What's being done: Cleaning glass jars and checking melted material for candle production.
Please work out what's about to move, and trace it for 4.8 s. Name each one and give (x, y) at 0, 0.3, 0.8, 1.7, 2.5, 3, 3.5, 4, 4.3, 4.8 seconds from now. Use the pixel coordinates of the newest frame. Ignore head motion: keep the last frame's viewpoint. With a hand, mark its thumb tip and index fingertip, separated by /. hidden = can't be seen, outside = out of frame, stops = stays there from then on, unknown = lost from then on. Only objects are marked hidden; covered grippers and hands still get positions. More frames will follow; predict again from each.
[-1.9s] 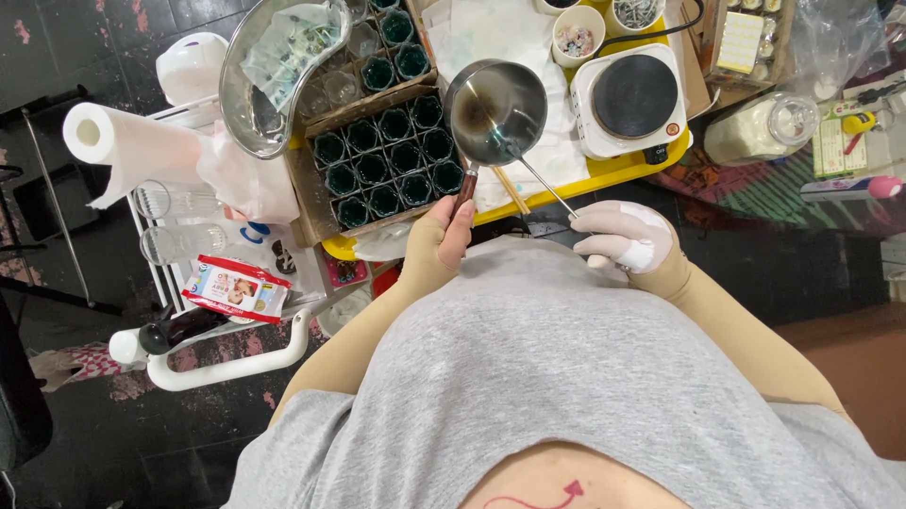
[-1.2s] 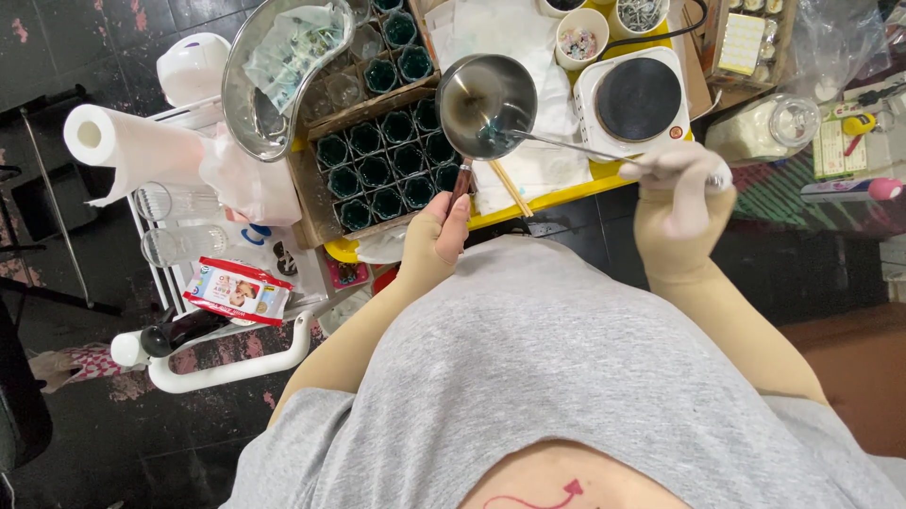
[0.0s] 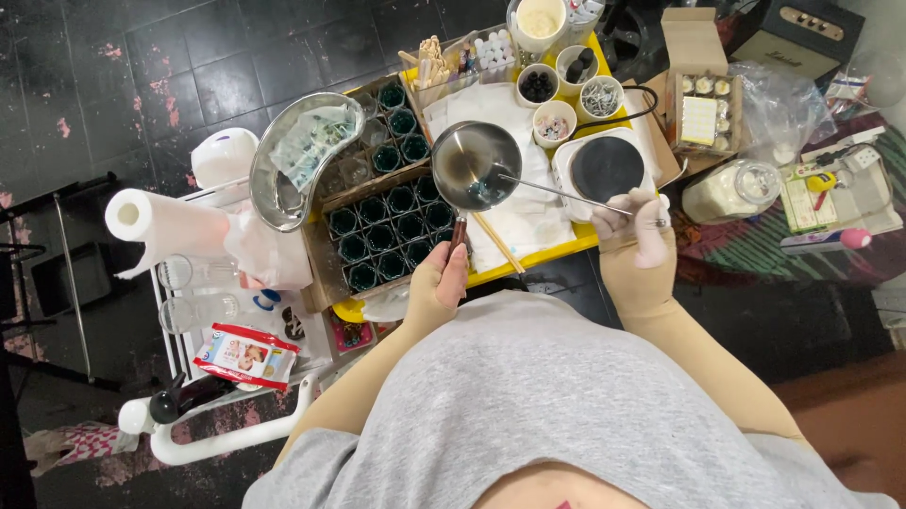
steel saucepan with wooden handle: (476, 167) (475, 165) (480, 163) (501, 165) (670, 160) (699, 154) (704, 158) (665, 146) stops
long metal stirring spoon: (572, 197) (575, 207) (592, 201) (604, 198) (736, 185) (786, 185) (757, 179) (769, 171) (580, 177) (510, 160)
left hand: (461, 248)/(465, 264) (461, 247)/(465, 264) (465, 246)/(468, 263) (473, 247)/(473, 265) (603, 226)/(602, 245) (654, 218)/(649, 240) (672, 230)/(665, 251) (583, 238)/(580, 216) (508, 242)/(503, 208) (436, 264)/(433, 232)
right hand: (658, 203)/(635, 197) (650, 212)/(633, 206) (674, 220)/(660, 198) (703, 209)/(679, 190) (861, 226)/(824, 202) outside/(865, 197) (894, 193)/(832, 183) (896, 210)/(842, 230) (662, 269)/(630, 249) (526, 212)/(526, 189)

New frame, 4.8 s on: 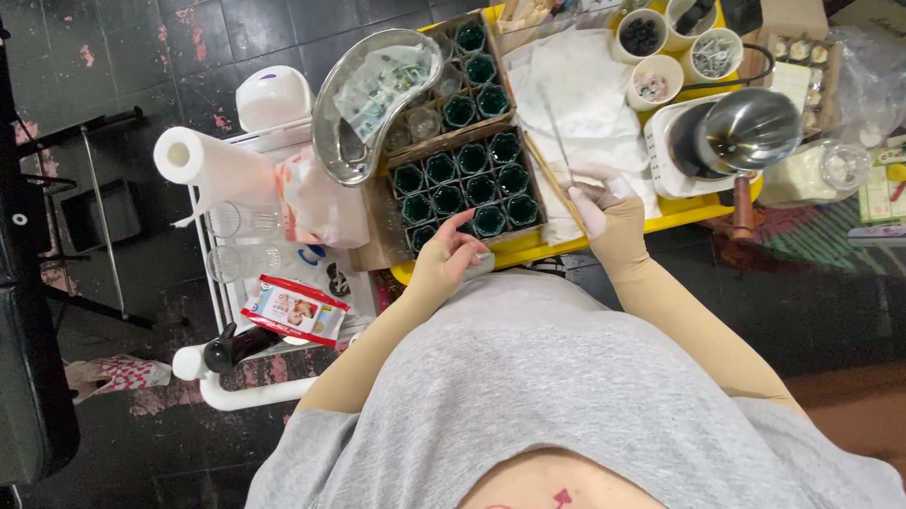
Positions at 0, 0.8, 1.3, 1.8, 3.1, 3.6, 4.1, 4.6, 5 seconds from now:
long metal stirring spoon: (559, 141) (551, 166) (547, 192) (545, 193) (536, 171) stops
pair of wooden chopsticks: (553, 182) (553, 182) (553, 182) (553, 182) (553, 182) (563, 165) (547, 131) (443, 153) (386, 153)
left hand: (474, 246)/(471, 212) (459, 247)/(463, 225) (458, 249)/(461, 227) (459, 249)/(463, 227) (451, 242)/(455, 222) (454, 246)/(459, 226) (488, 266)/(494, 265) (466, 256)/(470, 254) (415, 243)/(418, 242)
right hand: (573, 197)/(575, 173) (552, 197)/(554, 183) (549, 193)/(550, 183) (545, 198)/(549, 186) (575, 178)/(585, 184) (585, 206)/(600, 207) (560, 208)/(547, 219) (457, 221)/(432, 220) (440, 242)/(427, 204)

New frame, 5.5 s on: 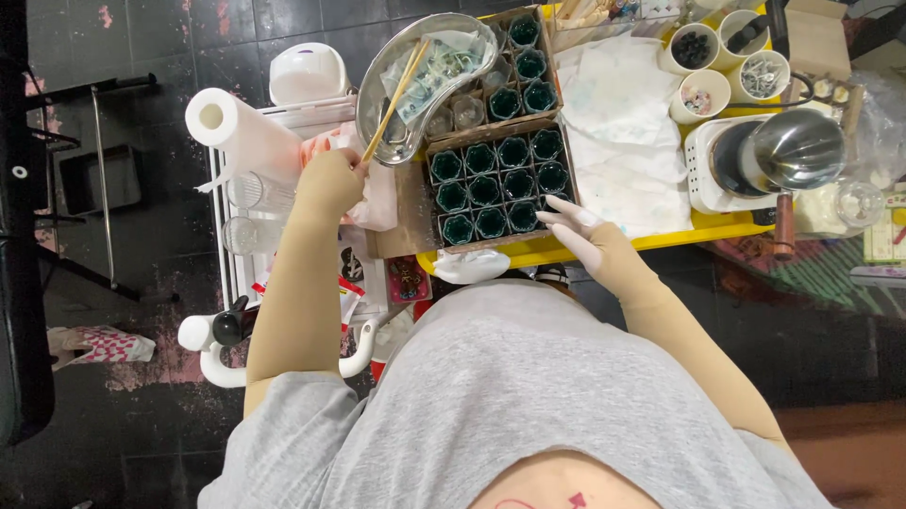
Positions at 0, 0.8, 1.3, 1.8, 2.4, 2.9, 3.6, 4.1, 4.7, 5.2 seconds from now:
pair of wooden chopsticks: (395, 102) (366, 116) stops
white wet wipe: (471, 264) (457, 272) (454, 276) (514, 252) (574, 259) (595, 239) (622, 245) (583, 245) (599, 233) (605, 239)
left hand: (368, 164)/(360, 170) (448, 275)/(433, 256) (428, 275)/(440, 263) (480, 260)/(499, 246) (532, 226)/(536, 226) (540, 237)/(541, 200) (532, 259)/(572, 260) (520, 219)/(537, 216) (547, 220)/(548, 202) (547, 225)/(550, 205)
right hand: (557, 231)/(547, 199) (596, 205)/(584, 190) (584, 208)/(570, 197) (558, 233)/(528, 206) (580, 242)/(555, 199) (602, 208)/(605, 193) (605, 233)/(605, 216) (595, 220)/(589, 219) (603, 241)/(606, 224) (629, 231)/(637, 199)

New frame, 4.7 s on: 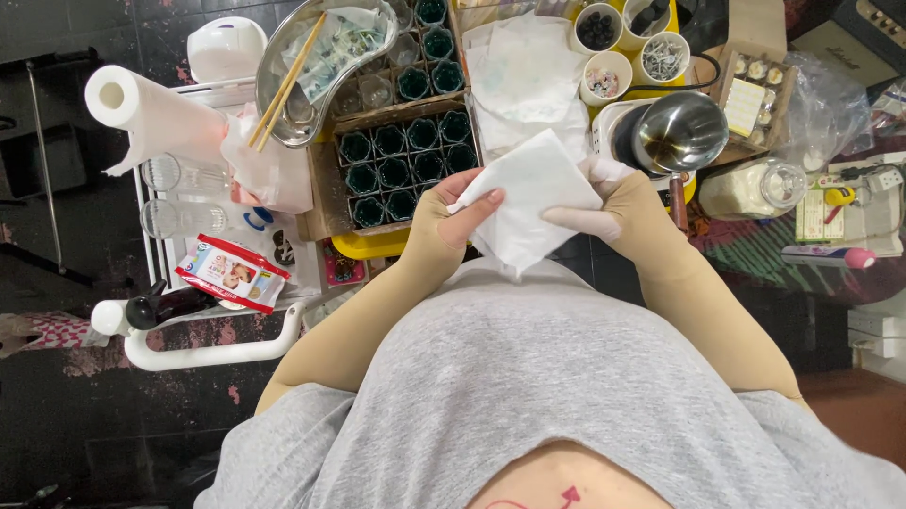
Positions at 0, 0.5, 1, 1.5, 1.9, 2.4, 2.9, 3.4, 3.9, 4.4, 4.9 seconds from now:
white wet wipe: (527, 201) (533, 207) (534, 212) (530, 225) (536, 230) (538, 229) (533, 220) (542, 208) (539, 219) (555, 191) (560, 188)
left hand: (497, 195)/(501, 176) (498, 200)/(505, 180) (485, 193)/(506, 188) (514, 202)/(513, 167) (523, 205)/(522, 162) (520, 202)/(518, 161) (514, 196)/(508, 155) (526, 210)/(521, 171) (490, 215)/(508, 214) (513, 239)/(503, 206) (510, 193)/(525, 182)
right hand: (556, 216)/(559, 198) (580, 204)/(588, 171) (564, 204)/(551, 180) (550, 216)/(538, 192) (546, 203)/(551, 169) (552, 202)/(550, 159) (576, 193)/(582, 190) (596, 173)/(604, 182) (584, 198)/(571, 201) (596, 172)/(600, 167) (604, 206)/(588, 167)

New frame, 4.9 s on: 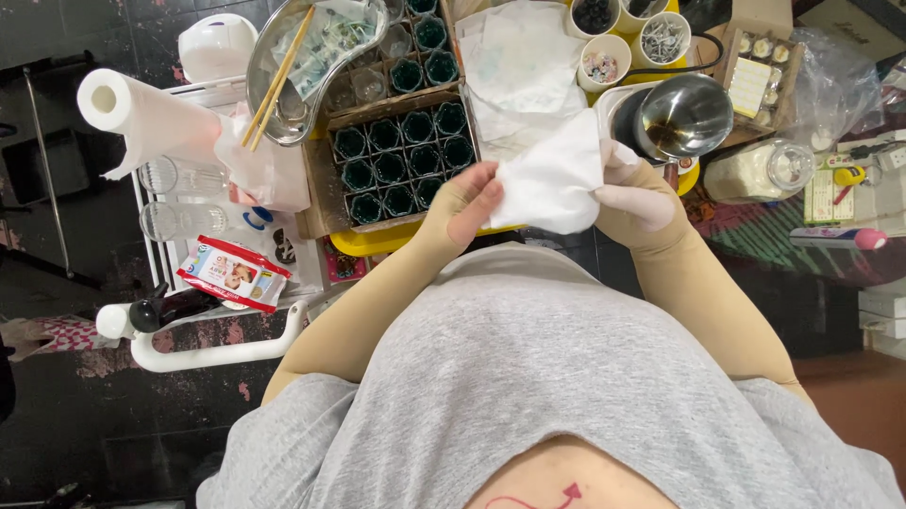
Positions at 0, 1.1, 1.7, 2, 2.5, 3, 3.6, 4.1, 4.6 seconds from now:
white wet wipe: (549, 178) (521, 155) (517, 174) (506, 181) (493, 155) (503, 155) (575, 166) (581, 198) (527, 185)
left hand: (498, 184)/(514, 172) (489, 179)/(499, 154) (467, 171)/(466, 135) (461, 181)/(461, 141) (475, 179)/(485, 148) (446, 177)/(436, 136) (441, 201)/(416, 139) (507, 177)/(520, 138) (450, 138)/(462, 143)
right hand: (594, 195)/(576, 155) (576, 144)/(596, 119) (549, 152)/(534, 155) (530, 170)/(542, 179) (481, 201)/(492, 176) (575, 122)/(570, 130) (613, 111)/(620, 61) (594, 93)/(572, 86) (568, 109)/(523, 123)

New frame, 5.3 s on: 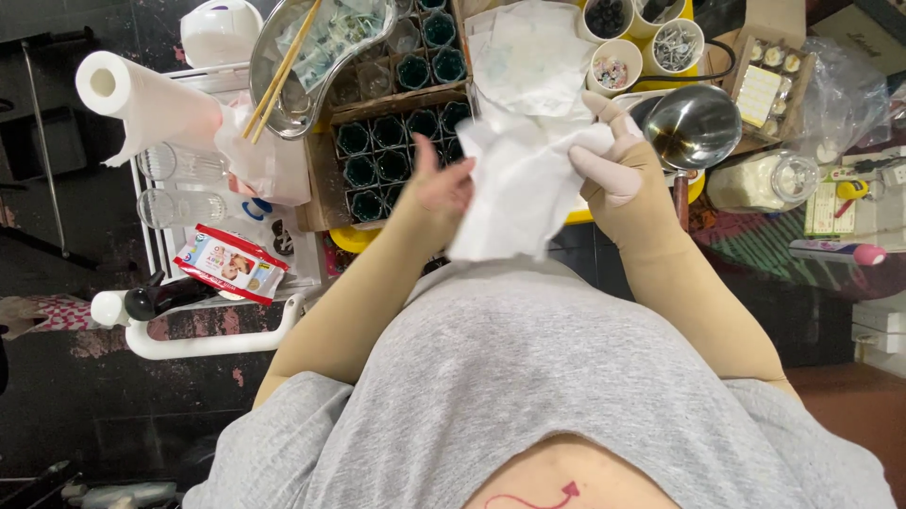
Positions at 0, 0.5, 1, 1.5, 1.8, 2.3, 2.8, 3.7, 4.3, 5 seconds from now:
white wet wipe: (518, 187) (600, 229) (610, 194) (619, 210) (559, 196) (533, 177) (515, 152) (496, 159) (495, 158) (547, 178)
left hand: (448, 130)/(470, 149) (504, 190)/(515, 171) (539, 201)/(552, 188) (543, 211)/(539, 156) (460, 168)/(470, 156) (435, 164)/(430, 127) (417, 136)/(410, 113) (414, 81)/(415, 83) (491, 80)/(485, 74) (471, 124)/(531, 153)
right hand: (577, 158)/(579, 107) (640, 169)/(669, 156) (664, 148)/(661, 124) (705, 145)/(713, 119) (678, 136)/(689, 103) (654, 140)/(652, 111) (613, 132)/(617, 94) (593, 157)/(598, 162) (527, 180)/(508, 151) (575, 142)/(555, 114)

